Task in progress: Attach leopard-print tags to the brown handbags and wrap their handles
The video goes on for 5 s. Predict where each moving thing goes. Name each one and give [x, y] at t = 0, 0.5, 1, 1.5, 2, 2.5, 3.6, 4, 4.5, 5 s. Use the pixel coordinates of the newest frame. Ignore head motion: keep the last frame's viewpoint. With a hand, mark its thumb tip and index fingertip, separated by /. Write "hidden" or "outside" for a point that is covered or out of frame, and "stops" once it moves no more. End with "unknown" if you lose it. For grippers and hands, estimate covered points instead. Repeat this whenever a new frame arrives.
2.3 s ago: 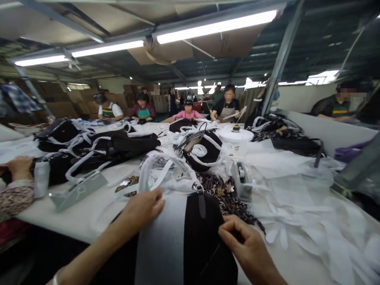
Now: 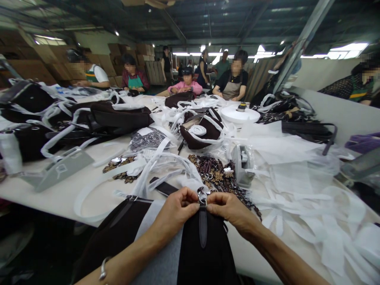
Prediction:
dark brown handbag with white wrapping: [163, 247] [166, 246] [165, 247] [165, 246] [167, 235] [164, 235] [163, 239] [163, 242] stops
leopard-print tag: hidden hidden [230, 203] [199, 200] [203, 192] [199, 191] hidden hidden [193, 200] [196, 203]
left hand: [200, 205]/[198, 201] [201, 203]/[199, 207] [194, 191]/[192, 202] [199, 193]/[195, 202] [196, 195]/[204, 188] [194, 197]/[196, 182] [197, 186]/[196, 186] [196, 193]/[191, 194] [183, 191]/[183, 193] [190, 203]/[195, 204]
right hand: [206, 207]/[206, 206] [205, 207]/[210, 198] [229, 197]/[238, 204] [201, 202]/[201, 203] [208, 186]/[211, 193] [202, 186]/[198, 189] [204, 200]/[199, 204] [200, 208]/[195, 208] [202, 210]/[196, 204] [204, 201]/[198, 199]

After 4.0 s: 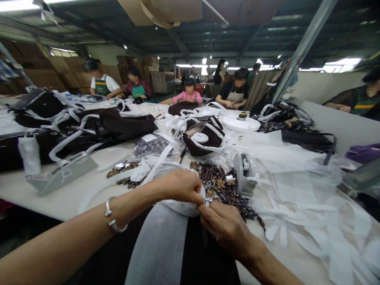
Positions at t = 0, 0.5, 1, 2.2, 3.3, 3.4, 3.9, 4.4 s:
left hand: [199, 199]/[195, 200] [187, 197]/[187, 199] [194, 209]/[199, 210] [197, 198]/[196, 202] [199, 202]/[200, 202] [198, 202]/[200, 202] [197, 203]/[199, 203] [198, 203]/[197, 205]
right hand: [204, 214]/[199, 214] [206, 216]/[200, 210] [208, 207]/[202, 205] [213, 191]/[207, 185] [209, 196]/[207, 197] [209, 196]/[206, 200] [211, 196]/[206, 202] [207, 195]/[201, 202]

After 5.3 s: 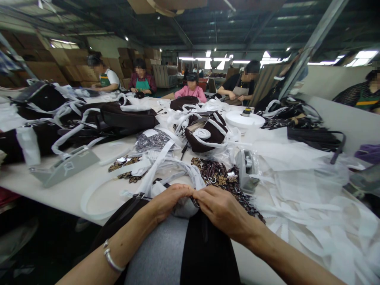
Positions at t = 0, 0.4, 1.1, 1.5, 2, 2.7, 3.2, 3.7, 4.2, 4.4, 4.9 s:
left hand: [196, 193]/[197, 199] [198, 195]/[195, 200] [194, 206]/[197, 200] [194, 207]/[196, 201] [192, 207]/[196, 202] [191, 209]/[197, 202] [193, 207]/[196, 201] [192, 204]/[196, 196] [192, 203]/[198, 193] [192, 204]/[197, 193] [193, 202]/[195, 191]
right hand: [200, 202]/[193, 200] [198, 194]/[197, 198] [206, 210]/[202, 212] [204, 209]/[201, 212] [205, 210]/[199, 207] [205, 210]/[201, 203] [203, 207]/[202, 204] [198, 206]/[199, 203] [199, 204]/[198, 203] [201, 207]/[197, 207] [202, 203]/[199, 201]

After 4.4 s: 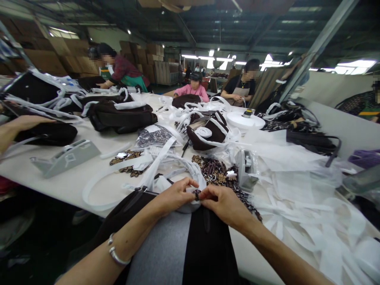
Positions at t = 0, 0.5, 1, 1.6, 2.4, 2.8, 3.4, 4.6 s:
dark brown handbag with white wrapping: [169, 241] [170, 240] [168, 241] [167, 243] [155, 204] [172, 234] [171, 240] [169, 240]
left hand: [195, 198]/[199, 189] [196, 197]/[197, 187] [194, 200]/[196, 189] [195, 201]/[195, 188] [197, 197]/[198, 188] [200, 192]/[201, 192] [201, 200]/[200, 199] [196, 205]/[199, 196]
right hand: [203, 202]/[200, 201] [204, 198]/[201, 195] [204, 200]/[200, 202] [201, 202]/[201, 201] [203, 196]/[198, 197] [206, 194]/[205, 201] [204, 202]/[204, 205] [209, 199]/[210, 205]

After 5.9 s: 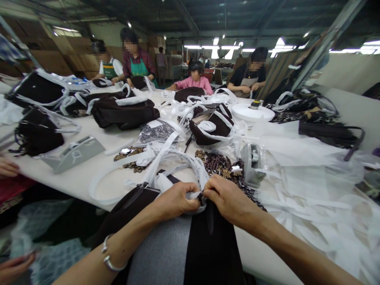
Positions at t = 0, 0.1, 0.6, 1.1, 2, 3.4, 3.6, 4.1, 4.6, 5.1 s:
dark brown handbag with white wrapping: [170, 238] [170, 238] [169, 240] [169, 240] [170, 242] [169, 243] [166, 246] [176, 182] [173, 191] [169, 240]
leopard-print tag: [201, 196] [201, 196] [200, 194] [199, 194] [203, 194] [200, 193] [197, 194] [198, 186] [195, 189] [199, 192]
right hand: [205, 190]/[207, 197] [205, 192]/[206, 198] [203, 193]/[207, 199] [200, 198]/[207, 195] [204, 202]/[202, 210] [205, 201]/[208, 209] [205, 203]/[204, 207] [203, 204]/[206, 205] [202, 195]/[199, 193] [204, 192]/[204, 195]

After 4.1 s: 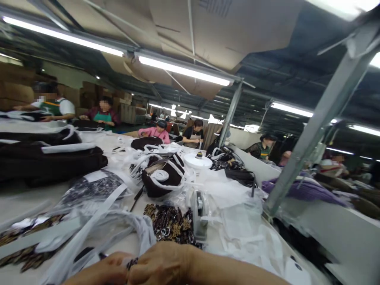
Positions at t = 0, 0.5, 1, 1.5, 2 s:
dark brown handbag with white wrapping: [101, 268] outside outside stops
leopard-print tag: [132, 263] [129, 269] [133, 272] [132, 277] [131, 281]
right hand: outside [137, 276]/[133, 274] [140, 270]/[138, 276] [137, 275]/[139, 283] [133, 284]/[137, 269]

